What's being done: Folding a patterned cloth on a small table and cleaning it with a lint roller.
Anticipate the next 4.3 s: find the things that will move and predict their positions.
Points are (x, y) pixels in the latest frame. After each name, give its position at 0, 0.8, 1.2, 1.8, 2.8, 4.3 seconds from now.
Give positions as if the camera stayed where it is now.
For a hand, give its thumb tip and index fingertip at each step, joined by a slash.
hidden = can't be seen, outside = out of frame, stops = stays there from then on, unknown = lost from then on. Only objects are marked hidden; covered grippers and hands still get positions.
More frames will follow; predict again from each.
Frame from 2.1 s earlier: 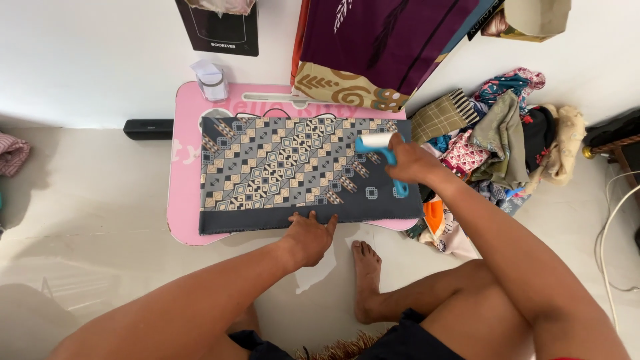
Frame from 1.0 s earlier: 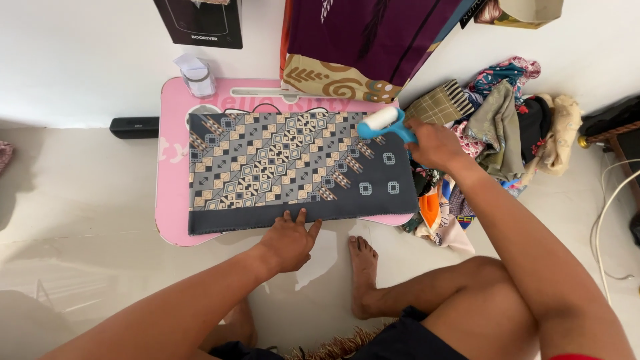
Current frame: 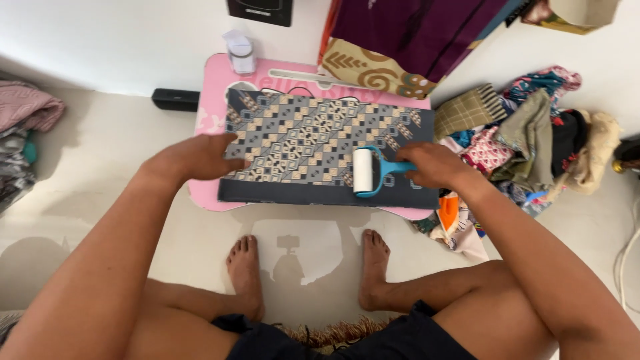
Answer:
blue lint roller: (377, 170) (277, 183) (251, 136) (224, 191) (233, 190) (343, 117)
left hand: (243, 165)/(229, 142) (214, 140)/(196, 123) (221, 141)/(196, 118) (210, 136)/(186, 112) (215, 141)/(207, 114) (239, 159)/(236, 148)
right hand: (409, 174)/(398, 161) (300, 201)/(291, 186) (253, 158)/(258, 143) (222, 220)/(233, 204) (250, 215)/(251, 192) (377, 115)/(359, 102)

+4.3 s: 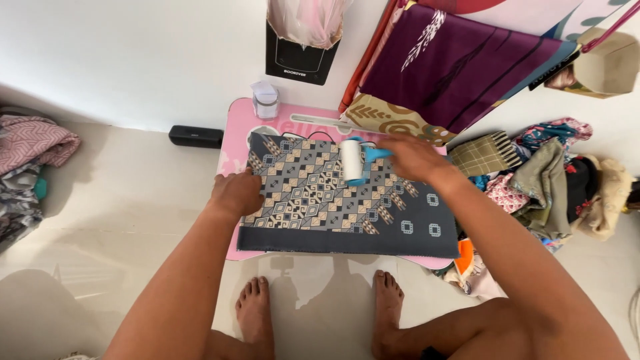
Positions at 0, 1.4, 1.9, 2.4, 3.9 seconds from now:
blue lint roller: (360, 159) (405, 165) (450, 171) (392, 201) (306, 240)
left hand: (257, 197)/(253, 185) (262, 192)/(256, 179) (262, 192)/(256, 180) (259, 192)/(254, 174) (277, 177)/(278, 175)
right hand: (394, 159)/(376, 145) (434, 170)/(426, 161) (479, 175)/(467, 165) (421, 202)/(408, 191) (334, 260)/(326, 239)

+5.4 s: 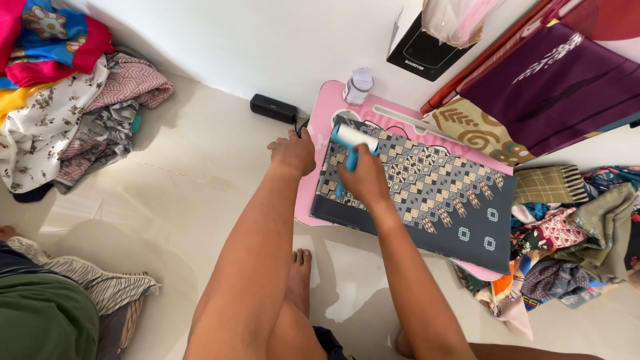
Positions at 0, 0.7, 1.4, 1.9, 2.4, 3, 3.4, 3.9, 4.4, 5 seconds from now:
blue lint roller: (353, 147) (373, 182) (402, 206) (487, 221) (431, 171) (478, 169) (511, 181) (496, 212) (547, 243) outside
gray geometric patterned cloth: (415, 190) (413, 187) (413, 185) (425, 188) (431, 190) (435, 193) (443, 194) (444, 196) (482, 202) (482, 202)
left hand: (306, 154)/(300, 130) (321, 172)/(319, 159) (323, 176)/(319, 158) (314, 176)/(321, 151) (313, 177)/(321, 151) (314, 179)/(321, 153) (317, 179)/(324, 156) (316, 177)/(322, 154) (365, 180)/(354, 166) (449, 345)/(424, 348)
right hand: (342, 167)/(355, 150) (371, 203)/(378, 188) (429, 229)/(414, 206) (525, 231)/(506, 219) (447, 179)/(437, 165) (493, 176)/(482, 163) (532, 189)/(520, 177) (510, 218)/(497, 202) (562, 256)/(551, 240) outside

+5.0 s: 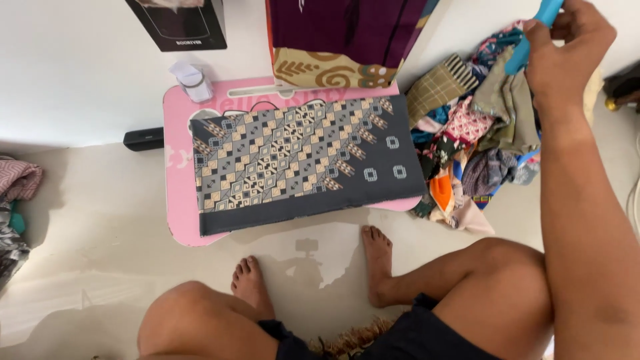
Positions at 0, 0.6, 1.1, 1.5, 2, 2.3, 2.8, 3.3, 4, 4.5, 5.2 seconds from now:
blue lint roller: (535, 28) outside outside (510, 31) stops
gray geometric patterned cloth: (304, 161) (304, 161) (304, 161) (305, 165) (306, 171) (308, 175) (314, 178) (312, 191) (293, 165) (291, 155) (289, 149)
left hand: (289, 328)/(290, 335) (260, 206)/(262, 192) (240, 240)/(235, 178) (234, 231)/(238, 191) (223, 227)/(237, 201) (221, 229)/(235, 206) (201, 220)/(218, 204) (150, 157)/(158, 148) (185, 130)/(183, 127) (238, 169)/(219, 139) (224, 169)/(197, 143)
right hand: (532, 24)/(545, 2) (509, 24)/outside (500, 23)/(528, 3) (373, 187)/(377, 144) (395, 202)/(381, 182) (403, 206)/(387, 188) (433, 188)/(413, 177) (460, 141)/(450, 131) (388, 116)/(389, 113) (351, 141)/(362, 117) (367, 156)/(379, 121)

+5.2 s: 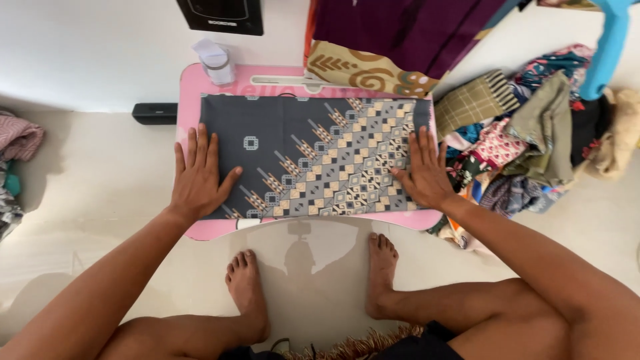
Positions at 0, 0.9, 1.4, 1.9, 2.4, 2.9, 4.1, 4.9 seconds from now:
blue lint roller: (610, 35) (621, 4) outside (344, 189) (207, 194) (325, 195) (206, 176) (200, 237)
gray geometric patterned cloth: (313, 156) (302, 171) (302, 171) (302, 171) (302, 171) (302, 171) (302, 171) (293, 168)
left hand: (239, 168)/(213, 137) (245, 187)/(231, 159) (308, 284)/(319, 266) (315, 333)/(319, 309) (335, 328)/(338, 305) (194, 156)/(182, 151) (173, 156)/(147, 140) (195, 169)/(184, 143)
right hand: (393, 169)/(410, 133) (587, 74)/(608, 75) (636, 58)/outside (384, 194)/(369, 174) (247, 194)/(231, 178) (360, 200)/(351, 182) (226, 198)/(228, 178) (221, 266)/(226, 238)

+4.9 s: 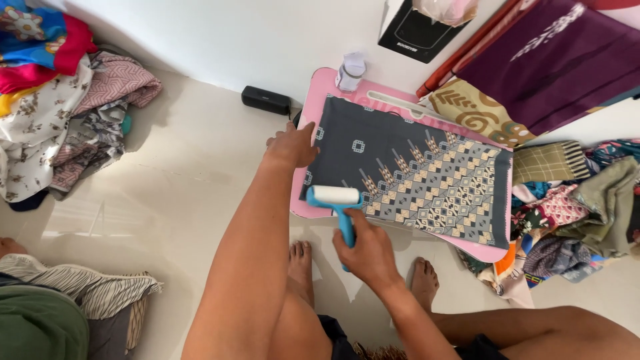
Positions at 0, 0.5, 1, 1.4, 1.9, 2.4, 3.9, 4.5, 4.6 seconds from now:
blue lint roller: (337, 204) (380, 123) (378, 194) (369, 180) (396, 207) (389, 119) (416, 156) (421, 211) (402, 195)
left hand: (317, 148)/(309, 124) (315, 171)/(308, 153) (313, 169)/(309, 149) (310, 171)/(309, 151) (307, 168)/(307, 152) (314, 172)/(308, 150) (313, 162)/(309, 151) stops
right hand: (338, 235)/(344, 213) (372, 139)/(384, 128) (392, 218)/(391, 197) (397, 193)/(391, 177) (403, 235)/(409, 212) (389, 138)/(396, 125) (418, 175)/(424, 165) (434, 234)/(432, 218) (424, 218)/(415, 200)

